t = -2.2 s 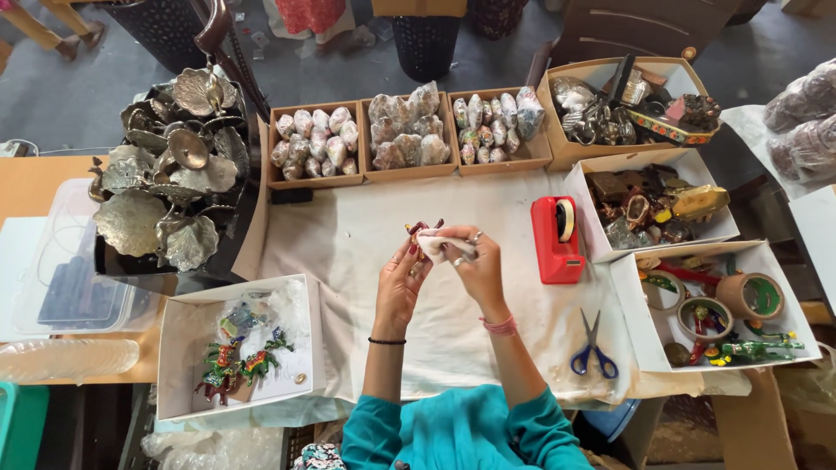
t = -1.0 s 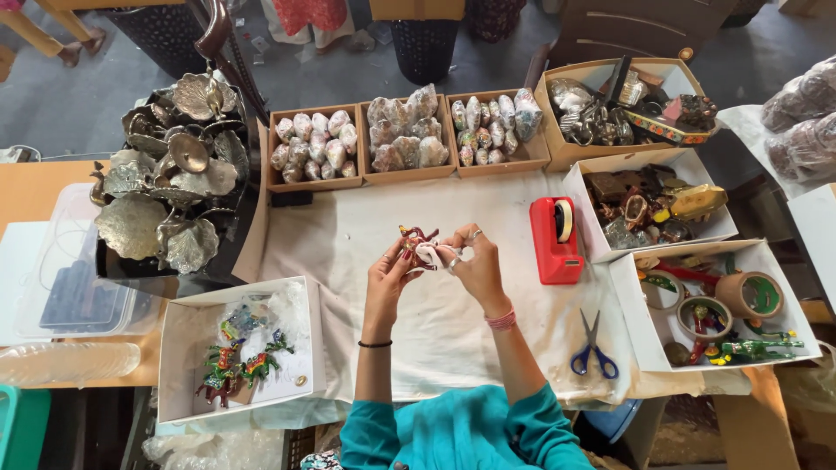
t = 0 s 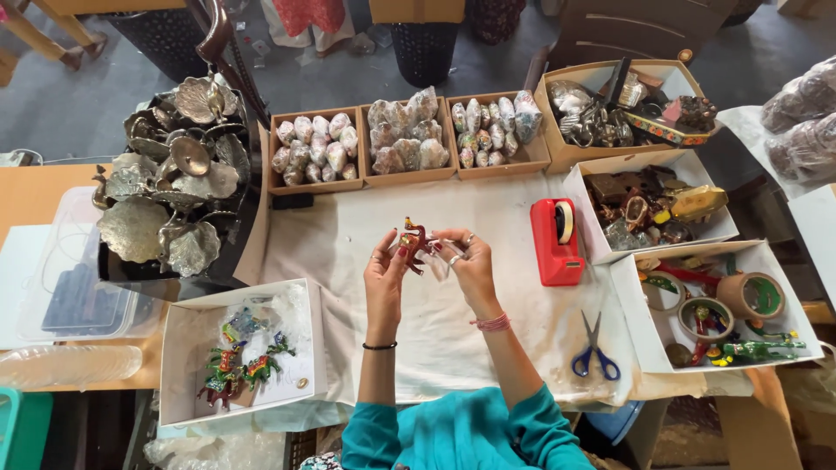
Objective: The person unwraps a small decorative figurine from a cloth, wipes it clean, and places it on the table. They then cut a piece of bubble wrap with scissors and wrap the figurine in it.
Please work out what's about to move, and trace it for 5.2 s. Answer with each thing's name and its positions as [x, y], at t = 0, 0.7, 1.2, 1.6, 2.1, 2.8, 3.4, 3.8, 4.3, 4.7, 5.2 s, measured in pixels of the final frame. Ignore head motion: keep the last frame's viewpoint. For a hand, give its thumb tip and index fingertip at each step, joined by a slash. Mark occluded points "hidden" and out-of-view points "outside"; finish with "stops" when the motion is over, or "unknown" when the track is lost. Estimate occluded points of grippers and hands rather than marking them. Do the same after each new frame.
red and gold animal figurine: [414, 243] [408, 239] [419, 241] [425, 244] [433, 247] [423, 258] [424, 257] [422, 268] [397, 232] [406, 240] [446, 252]
small white wiping cloth: [439, 261] [460, 224] [445, 245] [452, 241] [454, 237] [430, 246] [442, 245] [433, 256] [416, 244] [468, 261] [507, 273]
left hand: [399, 248]/[399, 230] [415, 253]/[401, 230] [422, 256]/[412, 229] [425, 257]/[416, 231] [426, 254]/[422, 235] [430, 257]/[425, 246] [437, 264]/[430, 251] [434, 268]/[426, 261] [397, 243]/[402, 229] [402, 246]/[399, 236] [440, 254]/[434, 242]
right hand: [437, 243]/[439, 232] [477, 228]/[484, 218] [446, 236]/[443, 229] [458, 230]/[451, 230] [455, 230]/[453, 227] [434, 245]/[427, 229] [446, 244]/[448, 237] [430, 253]/[425, 245] [436, 253]/[421, 228] [446, 259]/[431, 242] [502, 276]/[506, 263]

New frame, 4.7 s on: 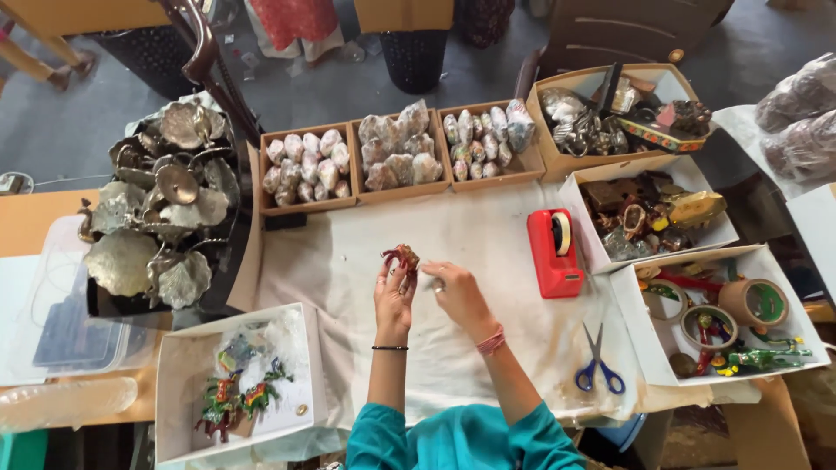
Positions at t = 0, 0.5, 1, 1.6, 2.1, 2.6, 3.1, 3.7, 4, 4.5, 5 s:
red and gold animal figurine: [402, 258] [445, 266] [427, 270] stops
small white wiping cloth: [466, 279] [506, 286] [503, 292] stops
clear bubble wrap sheet: [285, 345] [285, 345] [285, 345] [288, 336] [279, 356] [275, 359] [284, 351] [299, 365] [315, 350] [334, 353] [351, 346]
left hand: [398, 264]/[396, 253] [438, 267]/[432, 255] [303, 331]/[267, 331] [284, 352]/[268, 347] [284, 370]/[270, 374] [297, 362]/[284, 363] [301, 368]/[268, 378] [307, 375]/[284, 372] [317, 373]/[289, 364] [306, 370]/[282, 368] [288, 376]/[281, 374]
right hand: [443, 279]/[427, 262] [502, 289]/[505, 276] [460, 295]/[458, 283] [310, 346]/[296, 329] [305, 379]/[306, 370] [274, 367]/[280, 337] [291, 328]/[292, 311] [312, 357]/[312, 348] [348, 331]/[337, 332] [378, 306]/[371, 310] [406, 314]/[406, 310]

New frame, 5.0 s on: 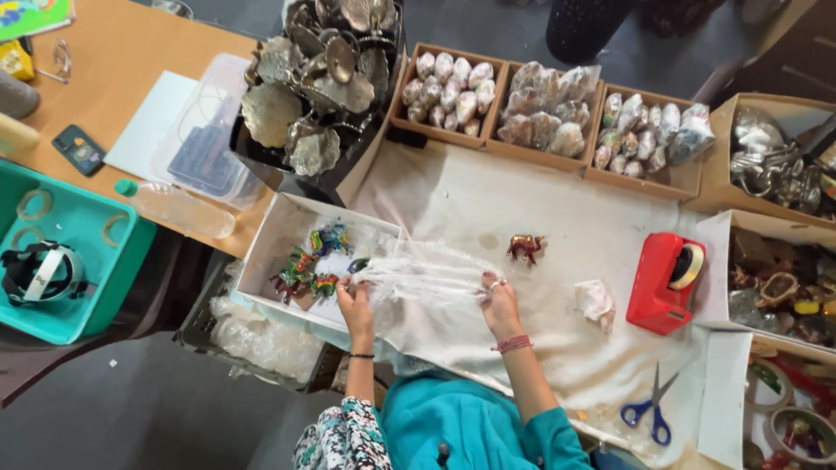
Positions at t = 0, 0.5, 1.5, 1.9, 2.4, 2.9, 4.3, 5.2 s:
clear bubble wrap sheet: [425, 282] [436, 283] [489, 300] [489, 301] [493, 297] [492, 289] [500, 287] [487, 289]
left hand: [363, 281]/[356, 277] [351, 283]/[348, 276] [439, 309]/[452, 270] outside outside/[562, 449] [316, 435]/[341, 398] [489, 302]/[477, 268] [520, 316]/[517, 282]
right hand: [487, 277]/[488, 273] [516, 264]/[506, 268] [560, 305]/[544, 309] [562, 310]/[544, 312] [567, 311]/[549, 311] [561, 328]/[554, 325] [547, 329]/[547, 316] [540, 336]/[527, 345]

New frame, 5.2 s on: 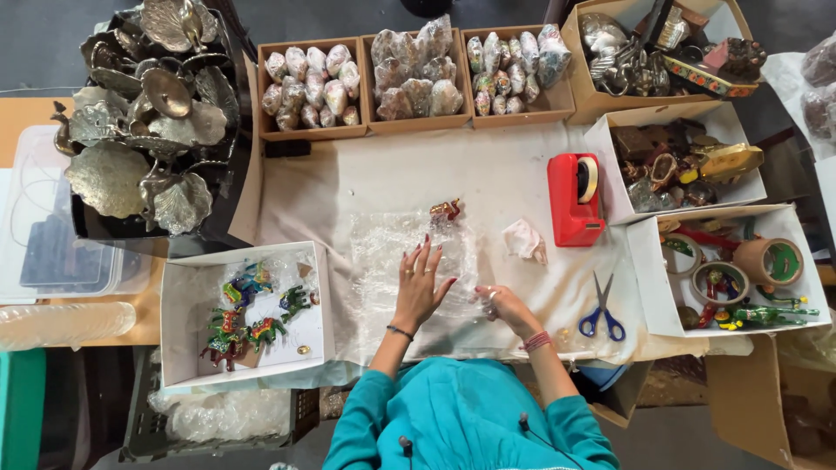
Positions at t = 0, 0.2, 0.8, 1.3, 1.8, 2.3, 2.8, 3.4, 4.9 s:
clear bubble wrap sheet: [415, 268] [409, 276] [412, 285] [402, 278] [409, 283] [418, 281] [445, 282] [445, 283] [463, 259]
left hand: [454, 280]/[439, 249] [445, 279]/[426, 247] [436, 278]/[411, 251] [435, 287]/[434, 256] [437, 284]/[440, 257] [449, 258]/[447, 254] [430, 223]/[428, 224] [459, 248]/[457, 246] [464, 285]/[449, 246]
right hand: [479, 288]/[472, 301] [474, 291]/[473, 301] [514, 274]/[518, 273] [447, 269]/[448, 272] [479, 261]/[476, 255] [468, 268]/[461, 270] [496, 263]/[493, 261] [464, 256]/[470, 233] [468, 275]/[486, 241]

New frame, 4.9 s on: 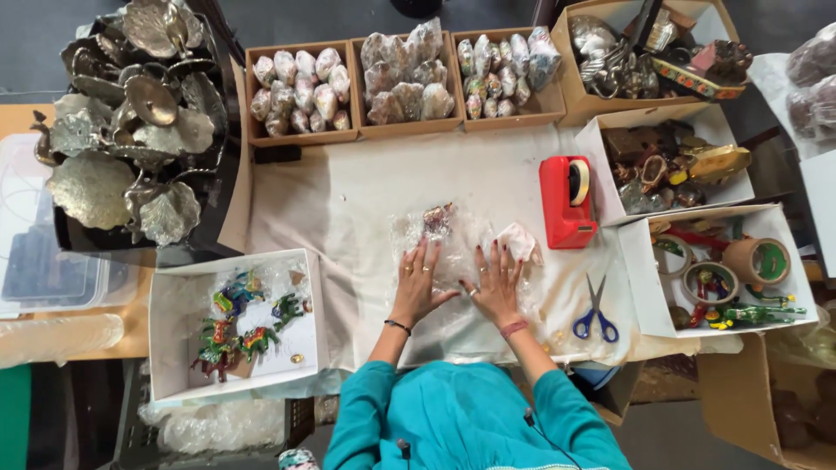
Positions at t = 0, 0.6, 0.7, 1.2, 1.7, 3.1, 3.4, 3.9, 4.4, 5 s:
red and gold animal figurine: [438, 219] [430, 217] [430, 216] [458, 225] [463, 213] [465, 231] stops
clear bubble wrap sheet: [455, 264] [452, 286] [442, 287] [430, 226] [437, 235] [453, 237] stops
blue-handled scissors: [594, 312] [594, 312] [594, 312] [594, 312] [594, 312] [602, 311] [604, 315] [549, 332] [485, 333] [475, 315]
left hand: [456, 290]/[440, 250] [462, 322]/[432, 265] [463, 319]/[432, 264] [452, 243]/[418, 203] [444, 307]/[434, 257] [458, 312]/[460, 292] [449, 309]/[458, 293] [444, 310]/[453, 299] [444, 311]/[451, 301] [442, 312]/[446, 306]
right hand: [460, 279]/[478, 245] [430, 220]/[428, 196] [429, 226]/[424, 205] [450, 228]/[458, 213] [460, 215]/[470, 202] [592, 328]/[618, 325] [598, 329]/[616, 341] [548, 342]/[549, 332] [490, 353]/[499, 333] [500, 314]/[477, 321]

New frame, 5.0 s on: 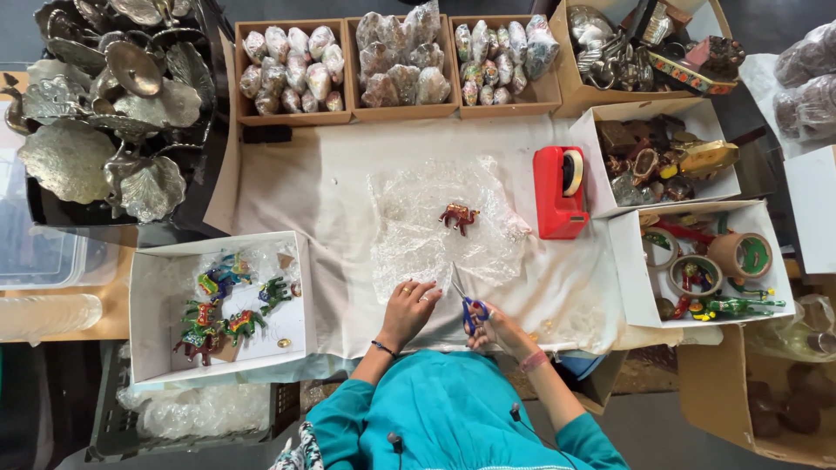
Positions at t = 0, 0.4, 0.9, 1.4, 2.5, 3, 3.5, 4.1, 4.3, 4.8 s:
clear bubble wrap sheet: [444, 231] [442, 232] [440, 233] [440, 234] [438, 234] [438, 235] [437, 236] [434, 236] [431, 237] [424, 236]
blue-handled scissors: [466, 304] [456, 281] [453, 287] [452, 275] [450, 267] [443, 265] [439, 257] [441, 243] [440, 239] [431, 227]
left hand: [433, 300]/[437, 294] [433, 302]/[436, 297] [434, 303]/[436, 299] [434, 303]/[437, 298] [433, 307]/[434, 303] [431, 307]/[433, 303] [434, 312]/[436, 308] [434, 315]/[435, 311] stops
right hand: [491, 304]/[468, 311] [479, 287]/[459, 291] [458, 300]/[458, 297] [468, 279]/[450, 284] [464, 271]/[452, 284] [445, 272]/[449, 285] [441, 262]/[439, 269] [443, 247]/[443, 260] [451, 245]/[445, 252] [447, 235]/[438, 236]

